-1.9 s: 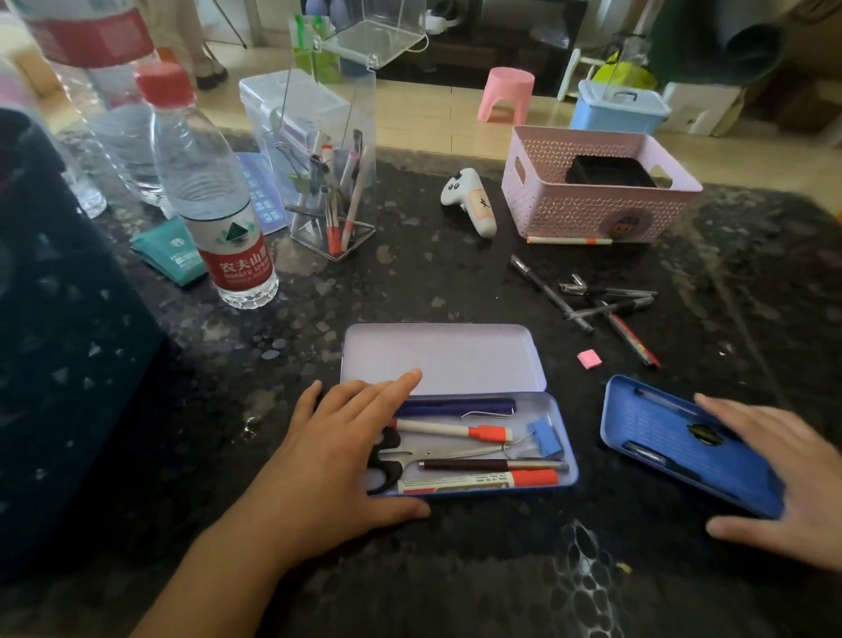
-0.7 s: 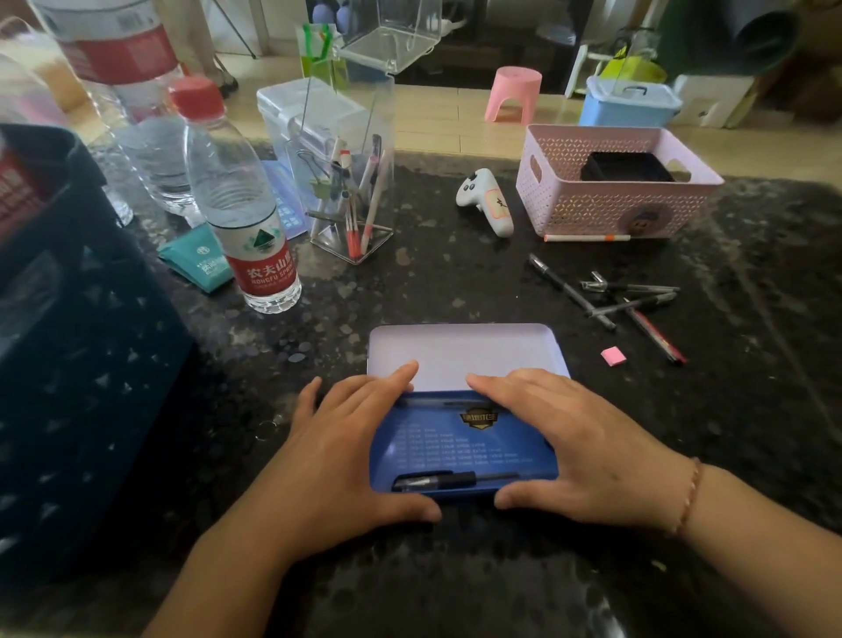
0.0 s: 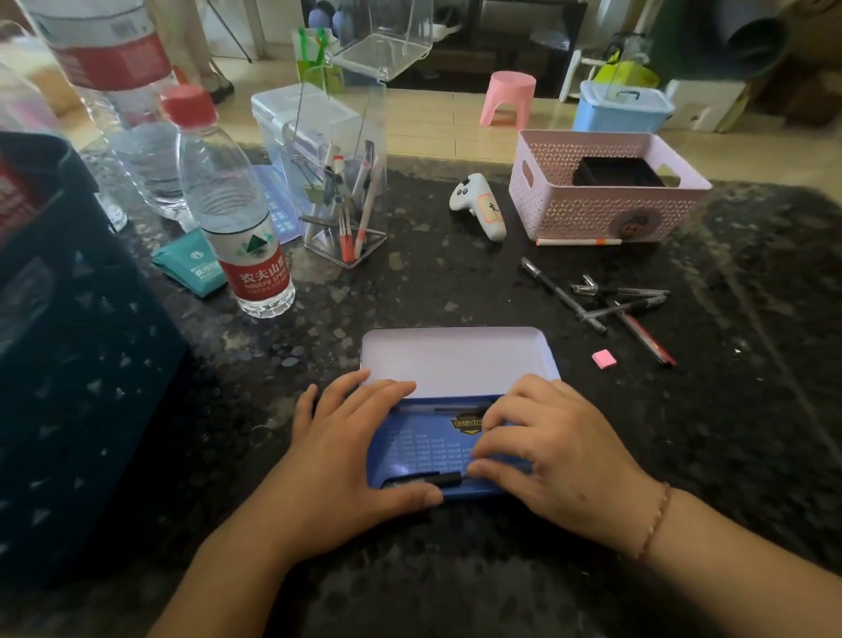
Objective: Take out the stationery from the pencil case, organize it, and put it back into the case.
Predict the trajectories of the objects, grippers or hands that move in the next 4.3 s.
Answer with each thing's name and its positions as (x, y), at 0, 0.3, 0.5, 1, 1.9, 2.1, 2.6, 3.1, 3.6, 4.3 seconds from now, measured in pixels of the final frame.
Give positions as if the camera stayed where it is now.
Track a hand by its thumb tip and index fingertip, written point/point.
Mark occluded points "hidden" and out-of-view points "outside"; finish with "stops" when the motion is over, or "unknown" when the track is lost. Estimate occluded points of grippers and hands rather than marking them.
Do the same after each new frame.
blue inner tray: (447, 447) (446, 455) (452, 452) (467, 449) (474, 450) stops
black gel pen: (450, 479) (438, 421) (439, 421) (439, 424) (456, 418) stops
black gel pen: (624, 308) (624, 308) (624, 308) (624, 308) (437, 449) (414, 440) (459, 428) stops
black gel pen: (621, 292) (621, 292) (621, 292) (621, 292) (621, 292) (621, 292) (606, 293) (577, 295) (448, 438) (457, 438)
left hand: (447, 502)/(423, 378) (419, 450)/(414, 400) (400, 435)/(405, 402) (402, 434)/(403, 419) (361, 407)/(380, 369) (372, 412)/(387, 386) (405, 442)/(407, 402) (381, 411)/(397, 375) (402, 420)/(405, 385) (420, 450)/(415, 393)
right hand: (469, 468)/(477, 457) (450, 407)/(467, 412) (492, 401)/(502, 396) (528, 410)/(521, 407) (451, 444)/(432, 427) (421, 443)/(427, 436) (636, 312)/(621, 298) (582, 308)/(578, 288) (448, 457)/(457, 434) (581, 300)/(583, 301)

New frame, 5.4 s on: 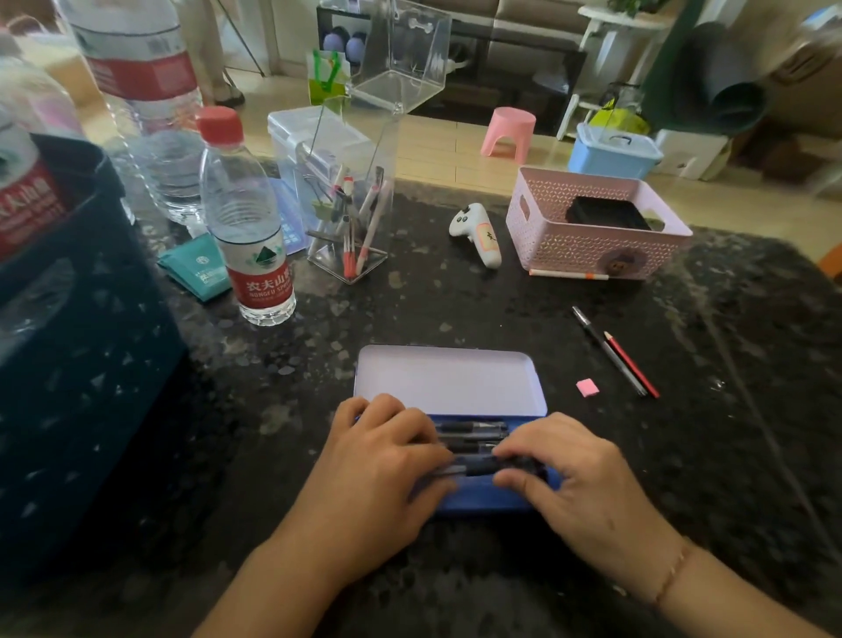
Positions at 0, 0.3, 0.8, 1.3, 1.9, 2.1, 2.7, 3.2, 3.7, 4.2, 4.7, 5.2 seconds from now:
black gel pen: (474, 467) (453, 464) stops
black gel pen: (608, 350) (608, 350) (604, 344) (447, 474) stops
white marker with orange band: (570, 274) (570, 274) (570, 274) (570, 274) (570, 274) (570, 274) (552, 279) (462, 489) (436, 483) stops
red pencil: (631, 364) (631, 364) (631, 364) (631, 364) (631, 364) (631, 364) (631, 364) (631, 364) (631, 364) (560, 408) (442, 499) (429, 501)
left hand: (456, 483)/(457, 463) (436, 490)/(430, 467) (418, 446)/(414, 436) (394, 402)/(396, 379) (439, 487)/(434, 418) (444, 478)/(436, 411) (435, 454)/(423, 401) (437, 450)/(421, 398) (444, 458)/(431, 401) (446, 474)/(436, 401) (393, 427)/(415, 399) (397, 441)/(407, 409)
right hand: (490, 480)/(491, 455) (473, 481)/(484, 454) (612, 355)/(623, 363) (489, 483)/(495, 477) (534, 376)/(539, 372) (586, 306)/(586, 285) (575, 278)/(574, 279) (508, 494)/(490, 491) (628, 358)/(642, 338) (580, 409)/(575, 410) (471, 517)/(458, 500) (597, 402)/(580, 371)

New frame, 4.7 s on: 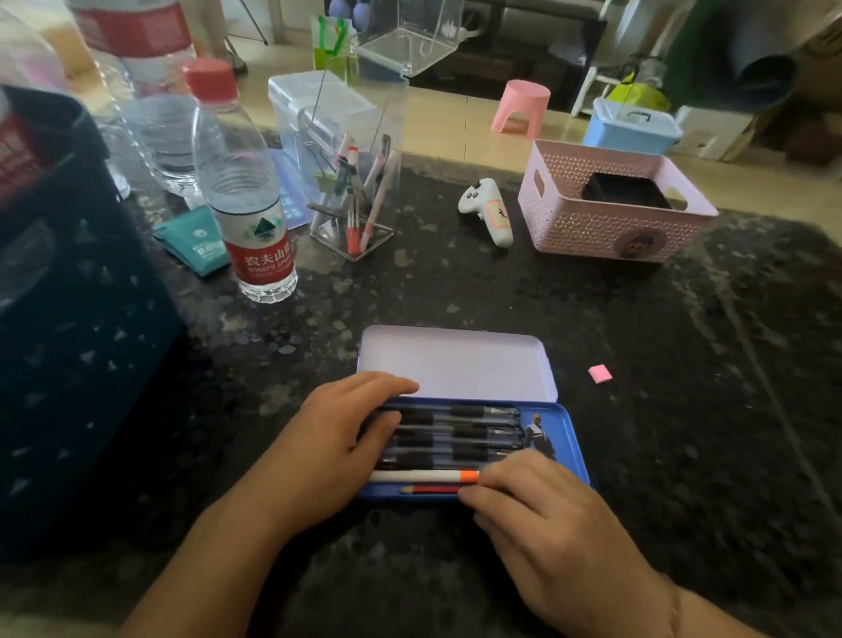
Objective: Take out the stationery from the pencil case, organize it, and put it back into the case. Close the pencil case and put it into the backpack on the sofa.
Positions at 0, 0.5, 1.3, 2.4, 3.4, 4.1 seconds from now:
metal pencil case with printed lid: (460, 403) (460, 403) (463, 402) (473, 448) (465, 440) outside
left hand: (399, 412)/(422, 383) (402, 426)/(413, 393) (352, 349)/(379, 329) (351, 413)/(351, 378) (394, 431)/(359, 395) outside
right hand: (479, 507)/(465, 489) (611, 390)/(594, 357) (597, 379)/(600, 377) (630, 446)/(590, 422) (533, 418)/(555, 424) outside

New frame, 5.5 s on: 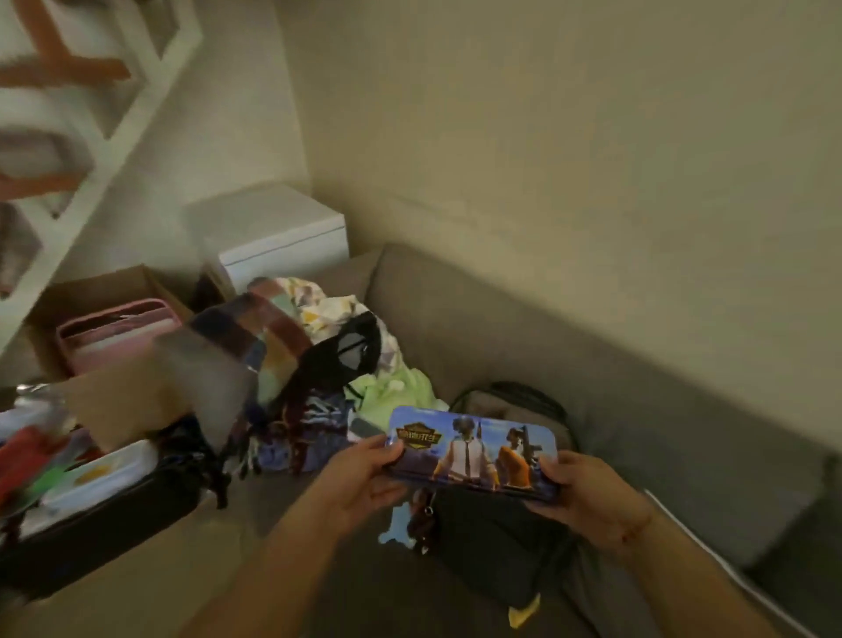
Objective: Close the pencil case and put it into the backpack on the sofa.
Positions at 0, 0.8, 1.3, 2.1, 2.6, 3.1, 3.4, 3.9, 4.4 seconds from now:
metal pencil case with printed lid: (471, 453) (550, 440) (625, 486) (604, 464) (581, 487) (559, 509) (546, 394) (536, 452) hidden
dark backpack with tan lining: (500, 513) (500, 513) (513, 501) (497, 476) (498, 464) (491, 474) (495, 477) (494, 458) (494, 459)
left hand: (404, 447)/(409, 438) (504, 400)/(509, 409) (519, 440)/(501, 435) (492, 427)/(520, 405) (518, 406)/(531, 380) (483, 439)/(513, 393) (476, 440)/(508, 394) (489, 430)/(508, 381) (478, 420)/(479, 412)
right hand: (536, 462)/(524, 462) (595, 476)/(589, 468) (659, 514)/(658, 507) (628, 468)/(639, 493) unknown

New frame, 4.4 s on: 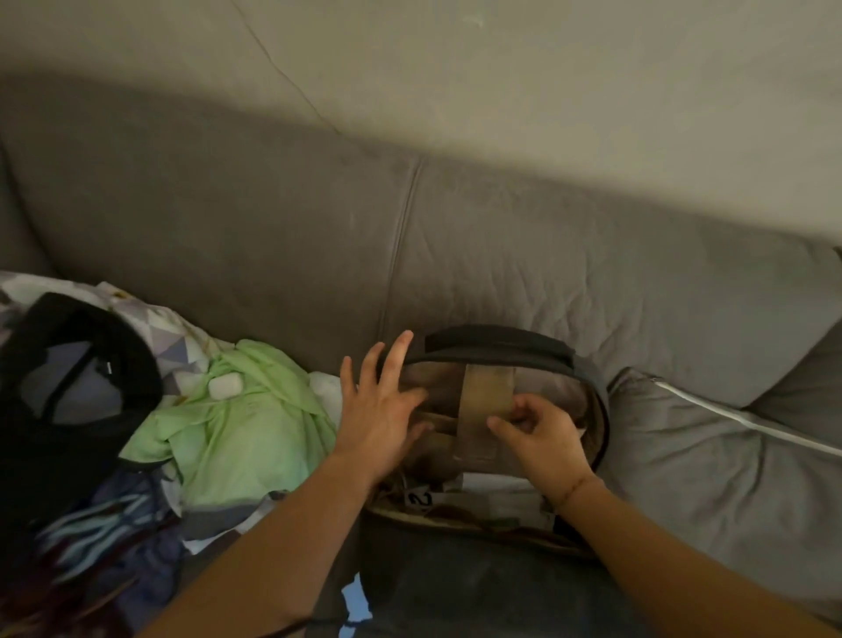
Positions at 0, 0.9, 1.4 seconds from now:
dark backpack with tan lining: (487, 480) (491, 489) (485, 453)
left hand: (428, 425)/(422, 406) (350, 482)/(349, 435) (410, 473)/(362, 400)
right hand: (487, 417)/(493, 410) (694, 525)/(683, 506) (567, 455)/(641, 405)

